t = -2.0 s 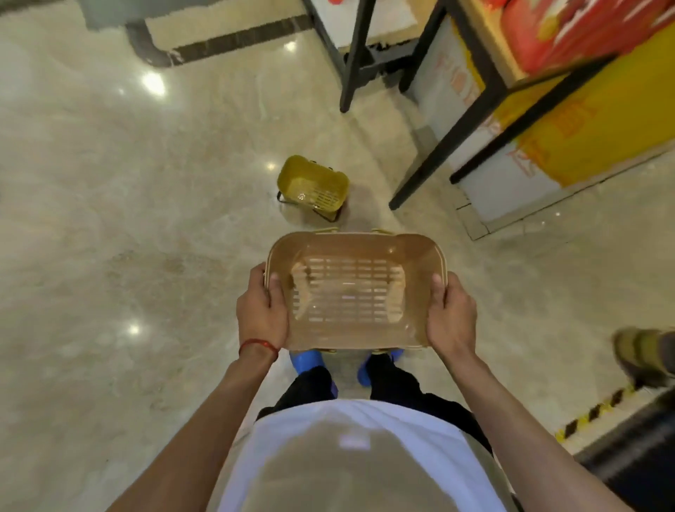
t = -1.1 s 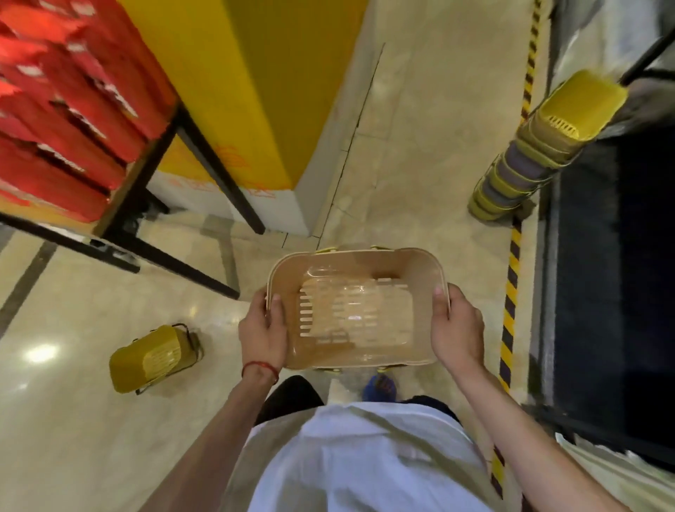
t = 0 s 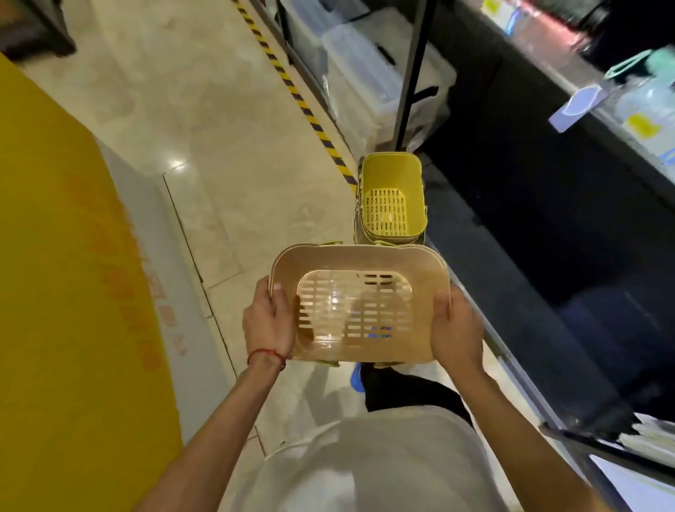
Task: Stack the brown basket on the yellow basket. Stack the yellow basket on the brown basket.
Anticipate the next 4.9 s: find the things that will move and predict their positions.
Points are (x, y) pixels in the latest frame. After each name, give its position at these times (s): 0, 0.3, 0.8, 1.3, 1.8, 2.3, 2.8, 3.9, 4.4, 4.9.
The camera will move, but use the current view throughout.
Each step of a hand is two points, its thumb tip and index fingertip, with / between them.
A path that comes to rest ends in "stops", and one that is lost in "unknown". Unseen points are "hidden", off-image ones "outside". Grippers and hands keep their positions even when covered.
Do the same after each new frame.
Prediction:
brown plastic basket: (360, 303) (385, 217) (386, 151) (396, 155) (404, 149) (400, 175) (396, 193) (394, 186) stops
left hand: (274, 285)/(282, 284) (312, 186)/(315, 189) (353, 99)/(353, 110) (393, 95)/(388, 106) (416, 104)/(409, 111) (406, 132)/(410, 136) (398, 152)/(400, 156) (372, 138)/(388, 142) (372, 176)/(394, 183) (389, 362)/(421, 375)
right hand: (446, 287)/(435, 299) (465, 215)/(456, 224) (443, 179)/(434, 189) (428, 201)/(423, 209) (419, 191)/(408, 201) (412, 217)/(405, 221) (399, 228)/(399, 231) (353, 191)/(361, 205) (333, 228)/(342, 249) (327, 437)/(337, 467)

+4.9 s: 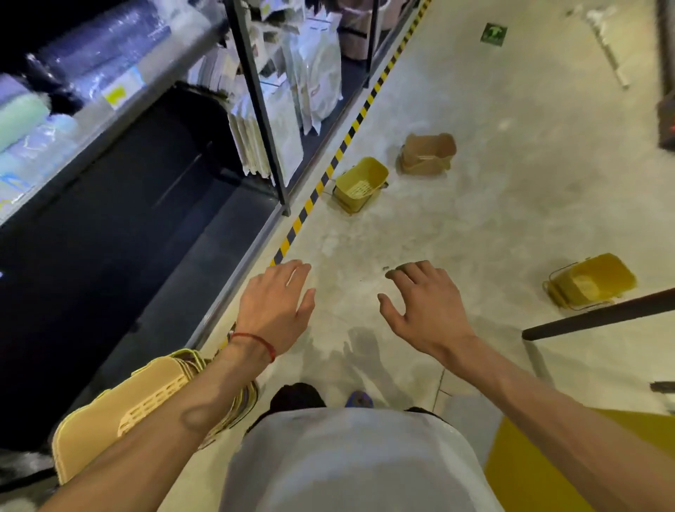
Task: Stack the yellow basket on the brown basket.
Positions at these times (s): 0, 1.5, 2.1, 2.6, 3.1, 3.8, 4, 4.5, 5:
yellow plastic basket: (360, 185) (360, 185) (360, 185) (360, 185) (362, 187) (363, 150) (365, 138) (388, 120) (397, 151)
left hand: (311, 288)/(304, 265) (413, 70)/(401, 69) (364, 102)/(358, 102) (352, 170)/(346, 171) (340, 193)/(339, 197) (338, 155)/(338, 162) (342, 140)/(342, 150) (385, 127)/(388, 137) (412, 173)/(412, 184)
right hand: (385, 295)/(395, 280) (458, 57)/(458, 60) (399, 82)/(401, 85) (380, 151)/(380, 150) (377, 165)/(378, 169) (377, 119)/(380, 126) (378, 104)/(381, 111) (387, 73)/(386, 84) (382, 97)/(389, 104)

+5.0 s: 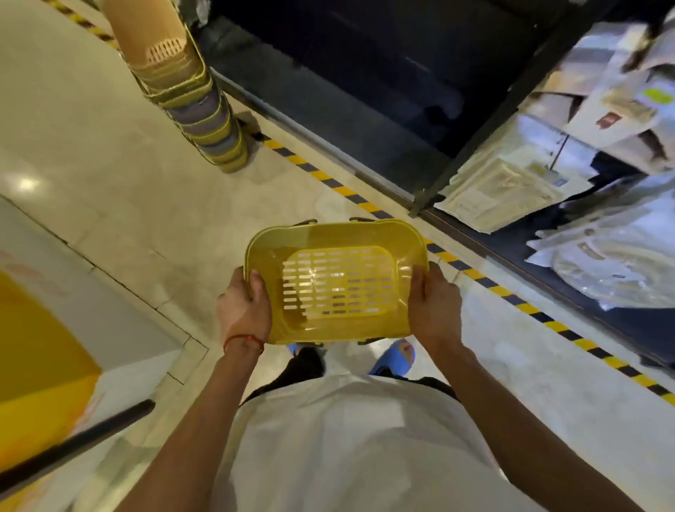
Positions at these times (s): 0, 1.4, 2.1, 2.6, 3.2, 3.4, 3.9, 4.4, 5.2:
yellow plastic basket: (336, 282) outside outside outside outside outside (139, 19) (152, 34) (159, 32)
left hand: (250, 269)/(252, 274) outside outside outside outside outside outside outside outside
right hand: (420, 265)/(418, 282) outside/(115, 4) outside/(135, 18) outside/(122, 4) outside/(131, 9) outside/(133, 16) (153, 38)/(160, 59) (163, 56)/(167, 72) (88, 14)/(111, 29)

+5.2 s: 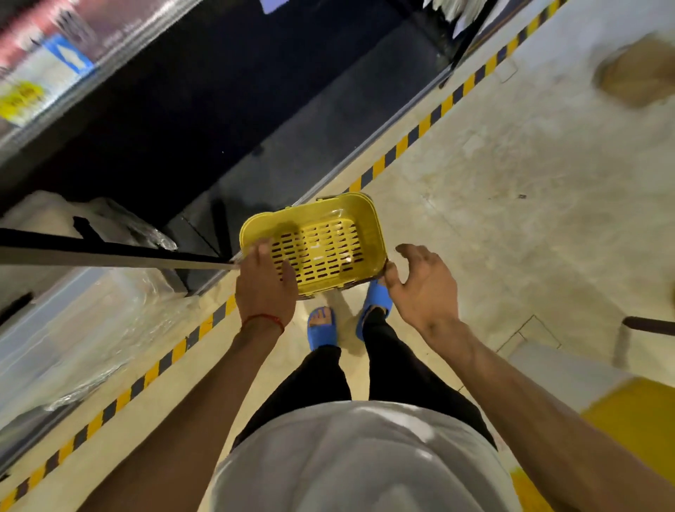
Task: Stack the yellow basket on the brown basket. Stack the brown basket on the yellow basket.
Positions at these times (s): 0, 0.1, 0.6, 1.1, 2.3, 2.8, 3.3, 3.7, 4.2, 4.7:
brown plastic basket: (638, 72) (638, 72) (638, 72) (638, 72) (638, 72) (638, 72) (638, 72) (638, 72) (650, 77) outside
left hand: (285, 262)/(270, 243) (303, 266)/(292, 243) (490, 244)/(487, 217) outside outside outside outside outside/(669, 29) (640, 47)/(633, 44) outside
right hand: (392, 265)/(400, 248) (408, 273)/(417, 255) (578, 299)/(581, 285) outside outside outside outside outside outside outside

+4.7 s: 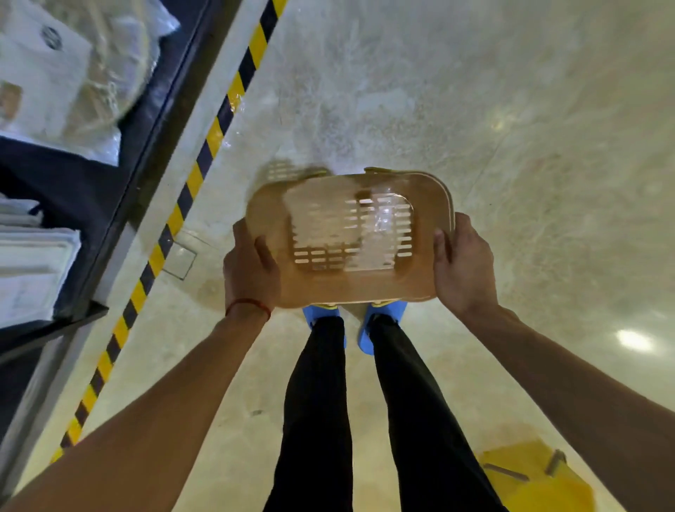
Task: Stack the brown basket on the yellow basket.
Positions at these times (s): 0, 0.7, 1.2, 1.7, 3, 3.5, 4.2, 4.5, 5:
brown plastic basket: (350, 239) outside outside outside outside outside outside outside outside
left hand: (258, 237)/(249, 220) outside outside outside outside outside outside outside outside
right hand: (443, 229)/(445, 226) (403, 372)/(397, 325) unknown

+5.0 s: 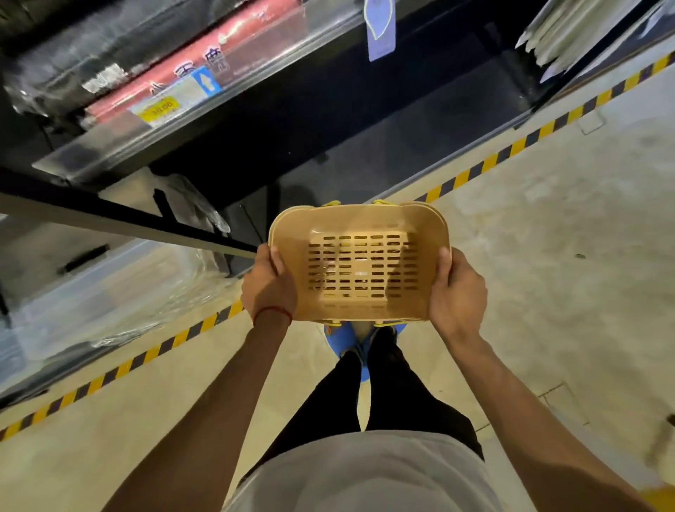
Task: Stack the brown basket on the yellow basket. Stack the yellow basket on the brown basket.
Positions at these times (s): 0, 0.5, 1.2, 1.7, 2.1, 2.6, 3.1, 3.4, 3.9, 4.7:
left hand: (269, 249)/(273, 258) (278, 256)/(284, 271) (290, 258)/(295, 267) (313, 265)/(301, 259) (420, 293)/(409, 265) outside outside outside outside outside
right hand: (449, 248)/(436, 261) (431, 254)/(421, 264) (421, 257)/(419, 255) (438, 297)/(442, 286) (522, 355)/(525, 346) outside outside outside outside outside

